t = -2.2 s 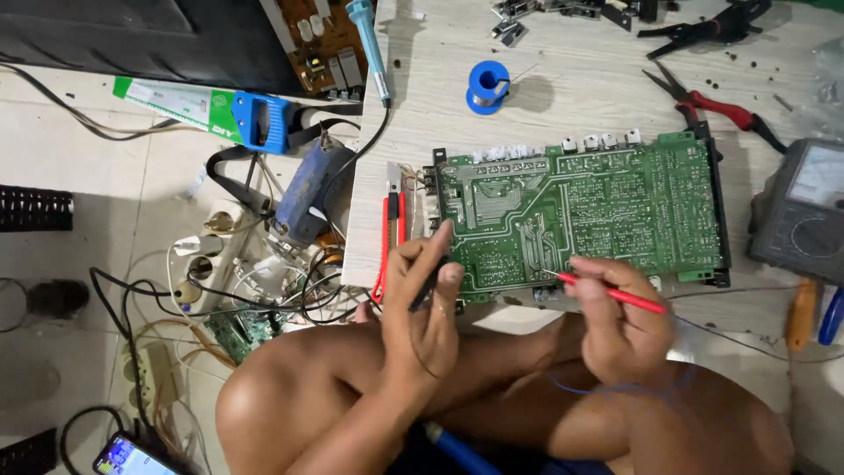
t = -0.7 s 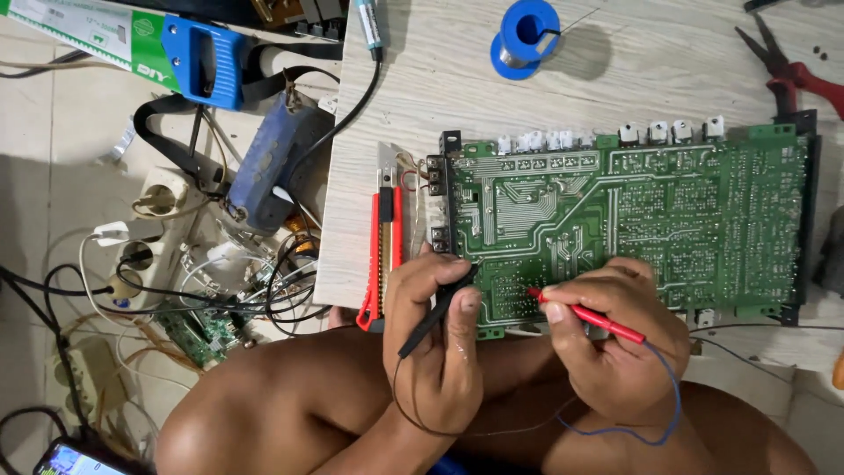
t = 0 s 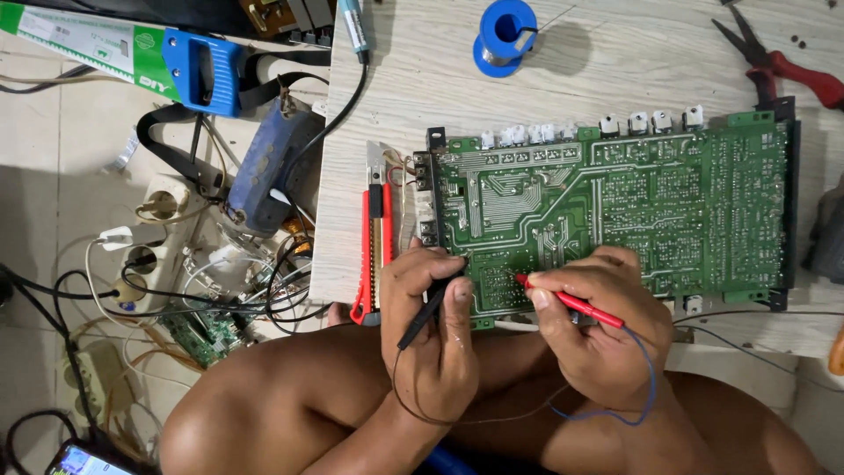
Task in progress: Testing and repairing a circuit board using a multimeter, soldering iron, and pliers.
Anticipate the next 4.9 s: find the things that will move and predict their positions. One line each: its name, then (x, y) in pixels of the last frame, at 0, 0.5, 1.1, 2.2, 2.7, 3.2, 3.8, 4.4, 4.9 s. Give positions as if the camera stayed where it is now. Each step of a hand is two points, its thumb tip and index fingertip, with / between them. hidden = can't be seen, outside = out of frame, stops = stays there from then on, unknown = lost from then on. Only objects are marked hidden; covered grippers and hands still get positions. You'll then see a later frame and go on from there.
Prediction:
red multimeter probe: (574, 302) (568, 307) (563, 327) (552, 338) (530, 341) (517, 339) (559, 310) (552, 310) (550, 308)
black multimeter probe: (427, 309) (428, 309) (433, 313) (437, 312) (437, 311) (444, 312) (453, 319) (460, 313) (463, 314)
left hand: (465, 284)/(457, 266) (466, 284)/(456, 264) (470, 283)/(463, 267) (471, 285)/(469, 269) (470, 283)/(468, 267) (476, 284)/(474, 268) (492, 297)/(483, 281) (491, 304)/(488, 282) (495, 309)/(491, 290)
right hand: (535, 296)/(538, 281) (532, 302)/(533, 293) (534, 306)/(541, 304) (527, 319)/(535, 309) (517, 323)/(519, 310) (515, 323)/(517, 315) (553, 316)/(563, 298) (542, 312)/(545, 300) (541, 314)/(543, 302)

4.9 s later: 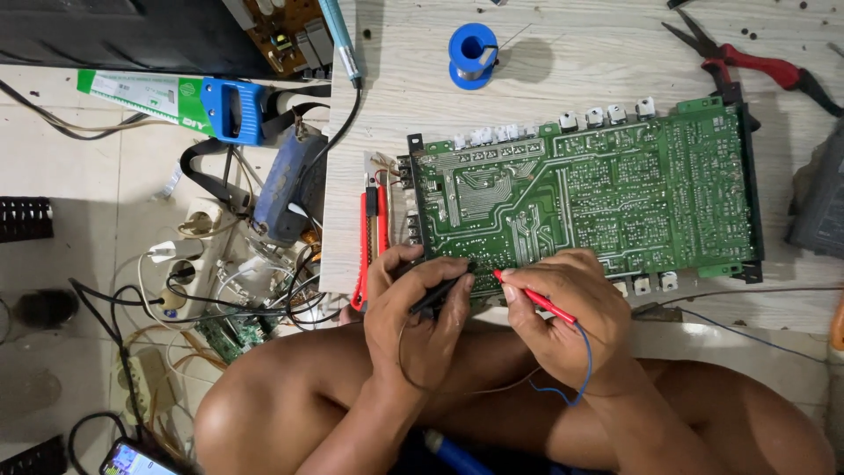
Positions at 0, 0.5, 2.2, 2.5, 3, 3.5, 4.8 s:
red multimeter probe: (538, 300) (539, 297) (598, 361) stops
red-handled needle-nose pliers: (721, 58) (721, 58) (721, 58) (708, 71) (739, 57) (757, 266) (532, 280)
left hand: (468, 288)/(461, 269) (469, 288)/(465, 270) outside (489, 410)/(500, 408) (495, 379)/(503, 342) (463, 331)/(473, 372) (455, 317)/(474, 359)
right hand: (510, 291)/(508, 278) (513, 291)/(511, 277) (697, 388)/(667, 357) (782, 99)/(765, 69) (788, 80)/(787, 51) (800, 264)/(774, 309) (559, 306)/(584, 279)

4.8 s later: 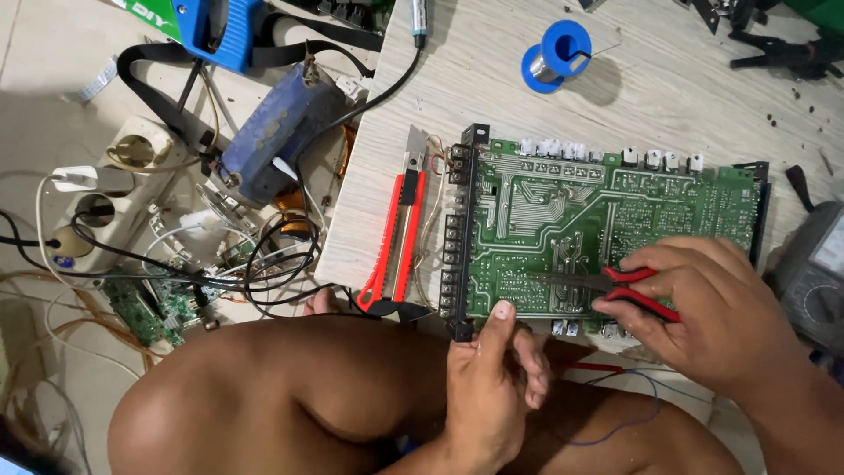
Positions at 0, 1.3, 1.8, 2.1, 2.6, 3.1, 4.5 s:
red-handled needle-nose pliers: (615, 285) (589, 260) (589, 259) (589, 259) (588, 260) (591, 266) (620, 299)
right hand: (606, 313)/(647, 292) (610, 296)/(594, 253) (600, 285)/(592, 260) (602, 283)/(592, 258) (614, 291)/(588, 252) (612, 301)/(591, 257) (594, 354)/(600, 313)

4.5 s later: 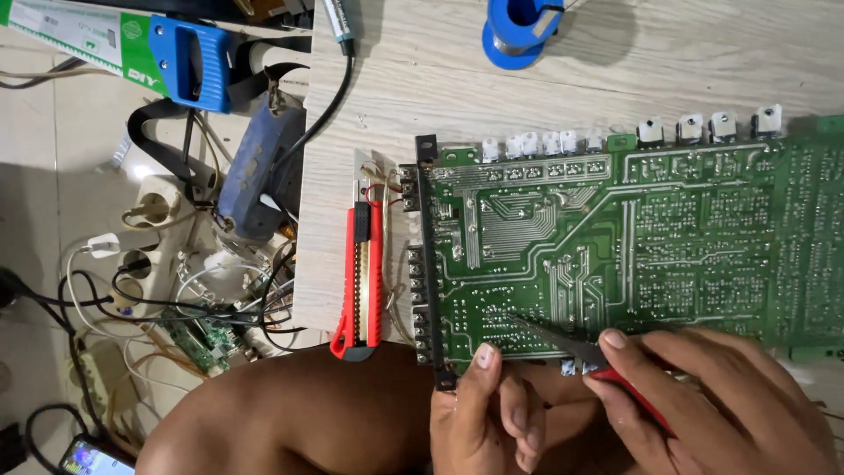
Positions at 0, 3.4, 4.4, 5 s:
red-handled needle-nose pliers: (597, 360) outside stops
light blue soldering iron: (336, 16) hidden (783, 344) (789, 351)
left hand: (477, 353)/(504, 401) (491, 346)/(512, 377) (488, 325)/(517, 380) (477, 334)/(506, 392)
right hand: (610, 393)/(611, 346) outside outside (808, 408)/outside

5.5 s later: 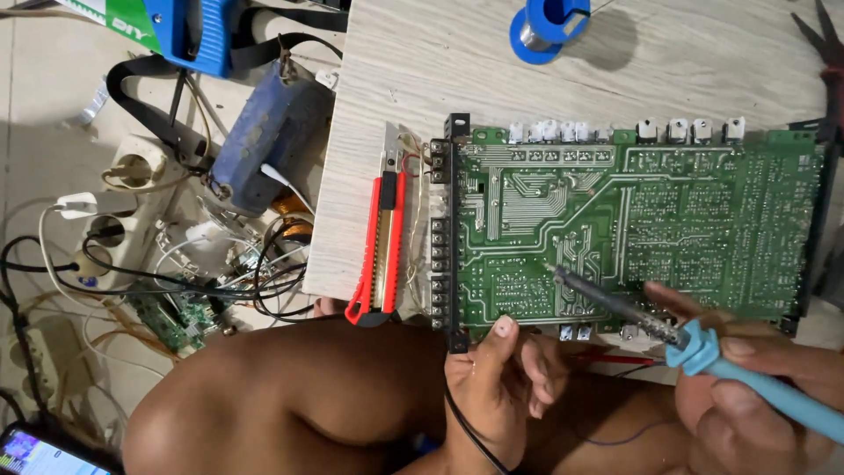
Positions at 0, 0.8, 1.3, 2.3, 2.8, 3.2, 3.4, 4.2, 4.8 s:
light blue soldering iron: (698, 350) (673, 359) (673, 360) (673, 362) (684, 359) (672, 357) (668, 358) stops
left hand: (503, 321)/(530, 377) (499, 324)/(528, 375) (499, 324)/(525, 374) (500, 326)/(520, 363) (498, 325)/(519, 368) stops
right hand: (739, 387)/(731, 363) (715, 385)/(701, 362) (716, 386)/(704, 366) (718, 389)/(703, 367) (725, 381)/(713, 369) (717, 383)/(707, 366) stops

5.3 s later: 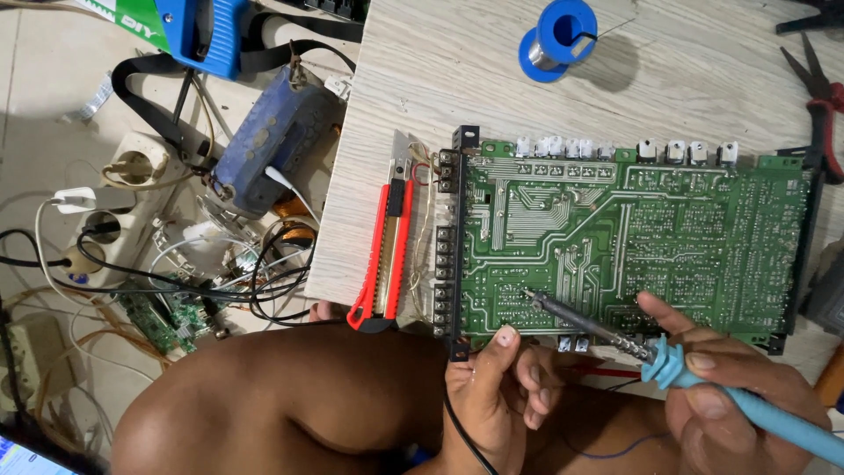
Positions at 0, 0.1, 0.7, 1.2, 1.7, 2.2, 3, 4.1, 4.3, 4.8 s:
light blue soldering iron: (669, 365) (667, 366) (668, 362) (666, 364) (671, 370) (677, 362) (669, 368) outside outside (744, 376)
left hand: (500, 331)/(521, 373) (500, 330)/(521, 383) (499, 328)/(520, 380) (499, 329)/(521, 381) (498, 335)/(519, 388) (492, 336)/(518, 365) (487, 338)/(518, 332) outside outside outside/(607, 414)
right hand: (718, 394)/(703, 378) (716, 393)/(703, 375) (713, 385)/(700, 370) (713, 387)/(701, 372) (715, 393)/(698, 374) (724, 377)/(715, 360) (692, 381)/(692, 368) outside outside outside

